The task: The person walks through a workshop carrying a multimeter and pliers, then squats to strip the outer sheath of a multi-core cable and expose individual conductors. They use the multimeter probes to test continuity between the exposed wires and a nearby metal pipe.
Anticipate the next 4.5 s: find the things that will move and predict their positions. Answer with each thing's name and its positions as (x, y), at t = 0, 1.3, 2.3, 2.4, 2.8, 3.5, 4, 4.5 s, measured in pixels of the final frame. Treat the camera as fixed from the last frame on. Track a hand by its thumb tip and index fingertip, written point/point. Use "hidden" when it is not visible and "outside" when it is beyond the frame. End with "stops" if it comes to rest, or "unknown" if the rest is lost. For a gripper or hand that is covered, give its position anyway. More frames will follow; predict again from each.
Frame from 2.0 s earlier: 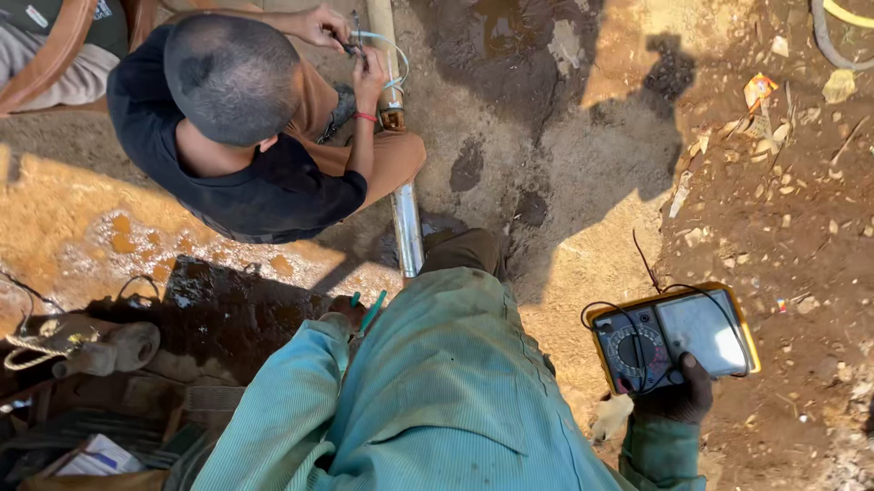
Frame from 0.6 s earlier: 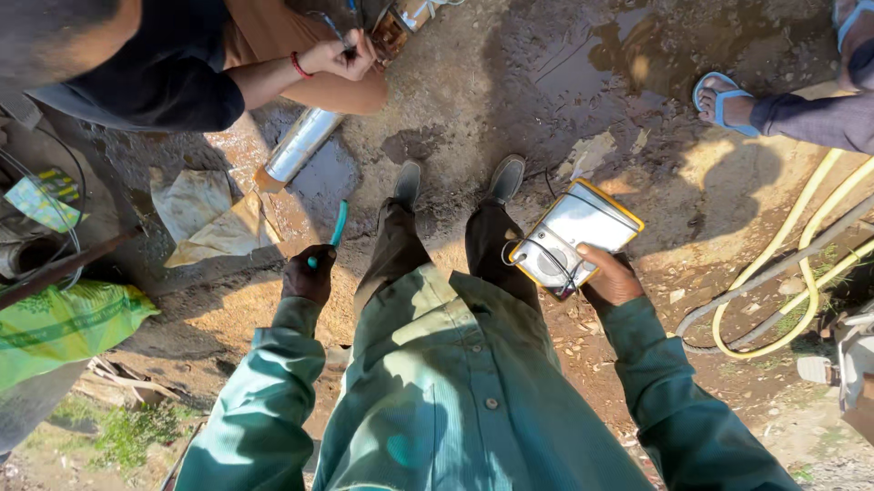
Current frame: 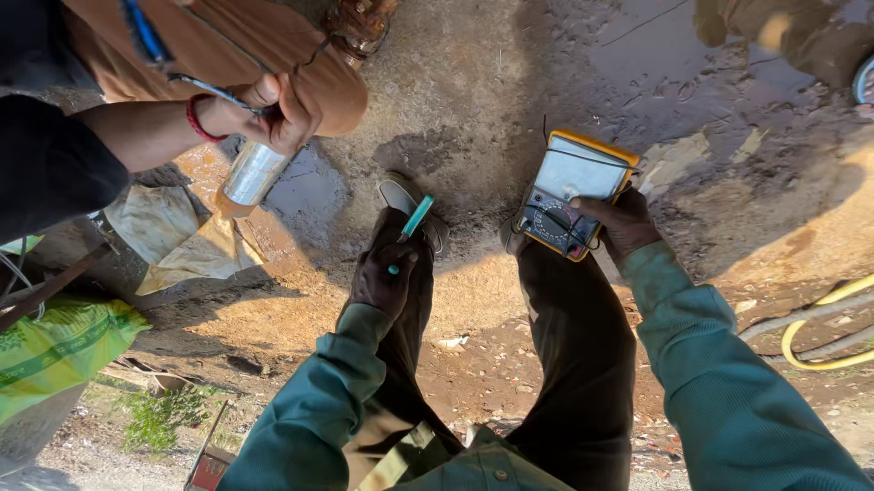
yellow analog multimeter: (574, 195) (460, 110) stops
teal-handled pliers: (411, 226) (447, 93) (369, 73) (368, 72) (372, 82) (352, 89) (322, 78) (294, 90)
light blue flat multi-core cable: outside outside outside outside outside outside (563, 19) (525, 10)
taped cable end with loose wires: hidden hidden hidden hidden hidden outside (380, 45) (376, 76)
left hand: (424, 244)/(419, 234) (454, 161)/(454, 93) (385, 107)/(387, 79) (383, 108)/(386, 79) (389, 120)/(388, 88) (388, 117)/(383, 107) (353, 88)/(367, 79) (332, 103)/(333, 101)
right hand: (564, 193)/(570, 165) (448, 42)/(440, 48) unknown

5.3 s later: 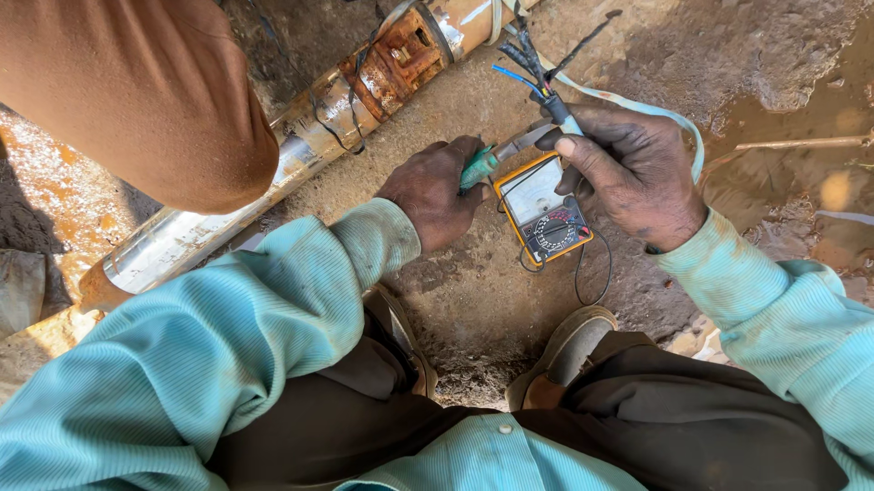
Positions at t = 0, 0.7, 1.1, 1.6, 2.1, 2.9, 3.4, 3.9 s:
teal-handled pliers: (483, 162) (487, 161) (491, 158) (491, 154) (503, 151) (497, 159) (493, 146) (496, 155)
light blue flat multi-core cable: (669, 117) (682, 109) (689, 106) (670, 121) (609, 116) (691, 103) (711, 84) (690, 109)
taped cable end with loose wires: (538, 79) (534, 86) (542, 82) (550, 69) (569, 62) (540, 82) (564, 77) (560, 77)
left hand: (488, 193)/(478, 154) (486, 191)/(478, 139) (487, 184)/(476, 162) (502, 174)/(483, 168) (504, 180)/(485, 155) (502, 187)/(479, 184) (492, 170)/(484, 156) (514, 181)/(493, 177)
right hand: (564, 146)/(550, 125) (561, 149)/(548, 120) (565, 145)/(554, 128) (572, 135)/(560, 130) (594, 131)/(586, 121) (573, 141)/(562, 112) (580, 140)/(572, 118) (582, 131)/(571, 119)

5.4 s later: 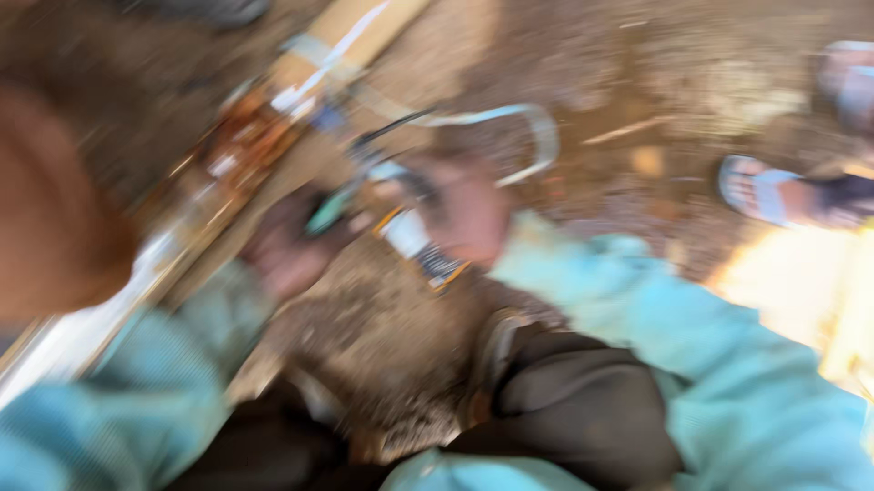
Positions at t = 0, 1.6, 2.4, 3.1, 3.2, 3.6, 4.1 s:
teal-handled pliers: (332, 209) (416, 46) (357, 178) (355, 247) (356, 247) (388, 270) (379, 248)
light blue flat multi-core cable: (533, 116) (483, 48) (486, 109) (501, 144) (501, 143) (513, 145) (489, 171)
taped cable end with loose wires: (358, 142) hidden hidden (428, 178) stops
left hand: (366, 228)/(336, 224) (475, 107)/(482, 69) (383, 205)/(369, 225) (349, 270)/(345, 216) (347, 276)/(343, 219) (379, 296)/(384, 256) (361, 263)/(345, 234)
right hand: (396, 195)/(387, 173) (436, 175)/(468, 108) (448, 128)/(414, 126) (517, 120)/(506, 136) (518, 123)/(507, 142) (529, 133)/(522, 171) (523, 142)/(486, 172)

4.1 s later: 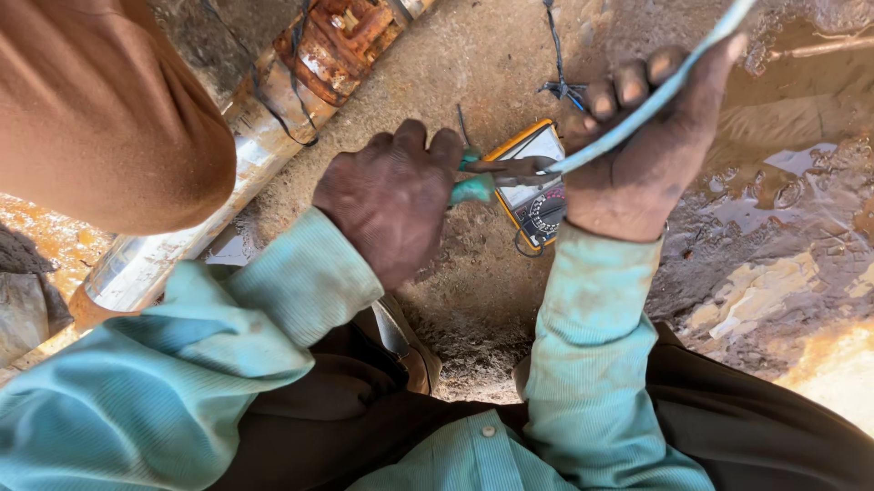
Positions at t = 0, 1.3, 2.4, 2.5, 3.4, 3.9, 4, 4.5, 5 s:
light blue flat multi-core cable: (666, 93) (660, 123) (661, 124) (662, 111) (655, 118) (659, 126) (661, 125) (656, 117) (644, 120)
left hand: (449, 194)/(437, 151) (440, 196)/(449, 122) (443, 218)/(443, 180) (444, 217)/(449, 169) (440, 204)/(447, 162) (467, 225)/(459, 177) (462, 228)/(454, 188) (455, 220)/(441, 199) (448, 209)/(456, 165)
right hand: (749, 52)/(660, 94) (778, 65)/(658, 130) (751, 86)/(658, 127) (737, 74)/(667, 106) (737, 69)/(656, 113) (742, 87)/(660, 122) (744, 92)/(663, 122) (738, 66)/(659, 114) (717, 67)/(644, 116)

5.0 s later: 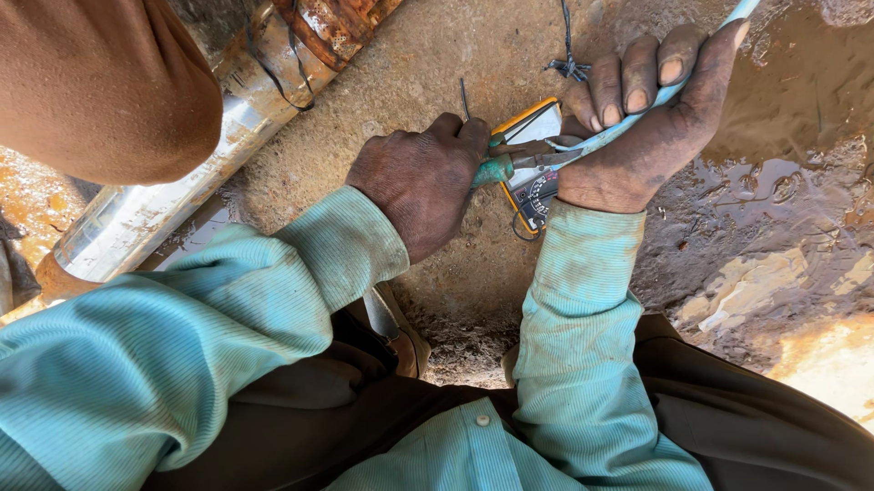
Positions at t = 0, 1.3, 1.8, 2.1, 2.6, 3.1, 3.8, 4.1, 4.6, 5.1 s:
teal-handled pliers: (494, 162) (484, 156) (497, 172) (496, 176) (498, 186) (493, 175) (497, 174) (490, 152) (490, 150) (507, 166)
light blue flat multi-core cable: (665, 95) (658, 97) (657, 98) (659, 100) (669, 112) (663, 99) (654, 99) (701, 43) (707, 54) (708, 67)
left hand: (456, 184)/(466, 137) (466, 165)/(447, 146) (465, 201)/(469, 147) (471, 208)/(467, 166) (501, 210)/(493, 189) (479, 203)/(471, 175) (476, 202)/(478, 180) (499, 186)/(476, 166) (473, 182)/(466, 153) (499, 198)/(489, 158)
right hand: (745, 40)/(666, 90) (743, 45)/(665, 93) (745, 42)/(660, 93) (747, 52)/(663, 95) (763, 77)/(681, 95) (757, 45)/(668, 90) (745, 55)/(674, 77) (745, 33)/(651, 77) (740, 51)/(687, 61) (767, 54)/(676, 90)

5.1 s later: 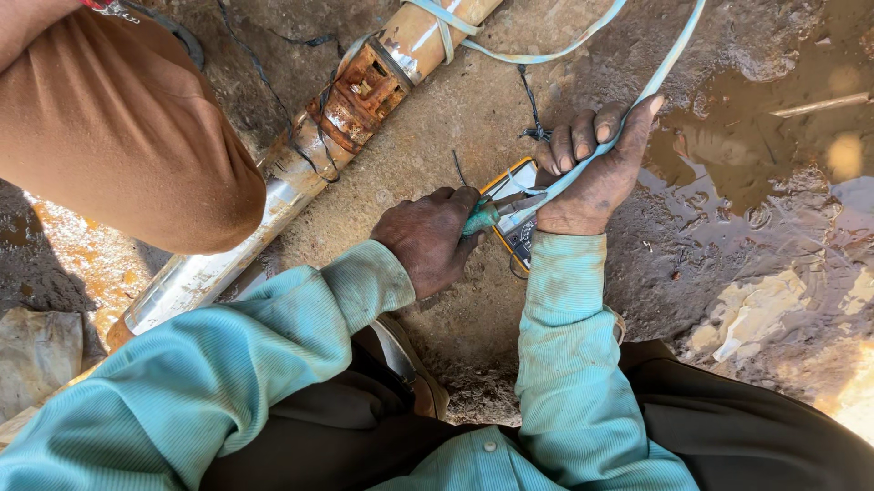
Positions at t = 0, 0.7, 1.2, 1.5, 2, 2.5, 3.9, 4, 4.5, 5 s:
left hand: (479, 239)/(469, 209) (478, 238)/(468, 207) (473, 242)/(470, 214) (465, 240)/(463, 209) (485, 244)/(479, 226) (471, 241)/(464, 211) (466, 243)/(461, 214) (467, 244)/(462, 215) (475, 239)/(469, 225) (481, 239)/(475, 213)

